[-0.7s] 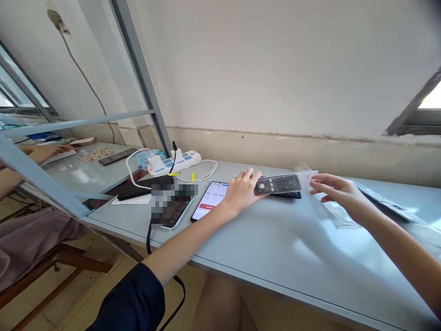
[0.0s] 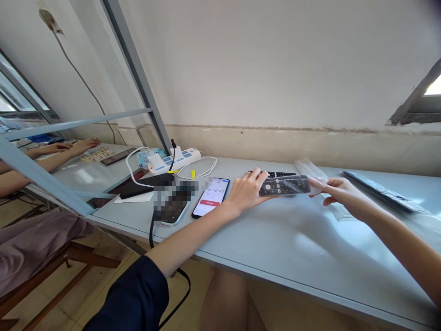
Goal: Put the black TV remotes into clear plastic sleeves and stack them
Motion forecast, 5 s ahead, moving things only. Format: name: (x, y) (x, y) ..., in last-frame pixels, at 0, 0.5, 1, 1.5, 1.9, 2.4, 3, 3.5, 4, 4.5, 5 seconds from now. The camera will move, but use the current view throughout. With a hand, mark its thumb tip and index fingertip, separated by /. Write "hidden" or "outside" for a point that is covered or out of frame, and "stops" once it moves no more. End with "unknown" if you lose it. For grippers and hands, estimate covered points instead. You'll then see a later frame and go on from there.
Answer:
black TV remote: (283, 186) (294, 175) (333, 173) (276, 190) (272, 195) (271, 195) (276, 196) (272, 193) (279, 195) stops
clear plastic sleeve: (292, 186) (295, 176) (321, 199) (336, 274) (330, 269) (326, 240) (327, 240) (321, 229) (323, 181) (330, 188) (330, 190)
left hand: (278, 198)/(265, 179) (269, 188)/(259, 177) (272, 187)/(264, 191) (294, 236)/(278, 224) (295, 237)/(277, 225) (288, 220)/(273, 213) (289, 219)/(275, 212) (287, 210)/(276, 198) (270, 186)/(267, 176) (273, 192)/(275, 185) (272, 193)/(275, 188)
right hand: (304, 183)/(308, 196) (322, 167)/(322, 172) (362, 153)/(362, 164) (296, 185)/(292, 180) (285, 201)/(285, 197) (289, 202)/(288, 204) (290, 201)/(291, 204) (288, 200)/(282, 198) (328, 166)/(319, 164) (332, 176)/(331, 171) (326, 174)/(320, 168)

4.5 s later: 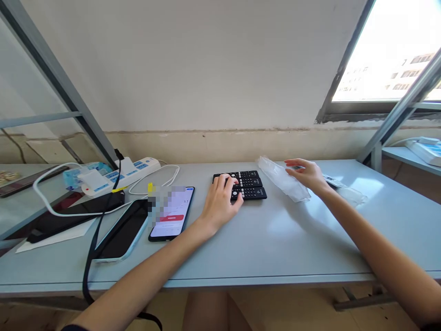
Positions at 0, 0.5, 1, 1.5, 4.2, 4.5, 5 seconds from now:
clear plastic sleeve: (284, 179) (284, 181) (283, 186) (280, 181) (269, 190) stops
black TV remote: (331, 182) (331, 182) (331, 182) (331, 182) (300, 163) (270, 159) (249, 183)
clear plastic sleeve: (345, 190) (345, 190) (345, 190) (345, 190) (299, 165) (250, 161) hidden
left hand: (237, 192)/(238, 185) (237, 193)/(238, 188) (238, 194)/(239, 190) (238, 195)/(240, 190) (240, 197)/(241, 195) (244, 195)/(244, 177) (237, 195)/(232, 183)
right hand: (284, 169)/(283, 164) (279, 168)/(275, 163) (276, 182)/(273, 184) (274, 179)/(269, 176) (300, 168)/(300, 170) (276, 166)/(277, 155) (260, 182)/(260, 171)

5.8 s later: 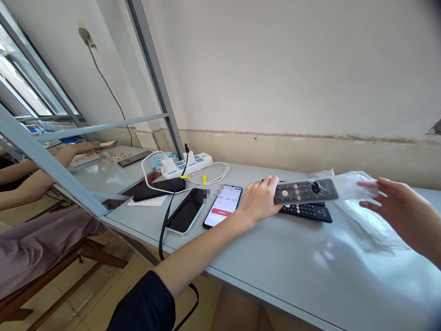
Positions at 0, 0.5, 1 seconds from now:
black TV remote: (305, 191) (305, 193) (310, 198)
clear plastic sleeve: (325, 189) (327, 192) (328, 198)
right hand: (370, 179)/(364, 186) (360, 184)/(348, 186) (341, 195)/(339, 203)

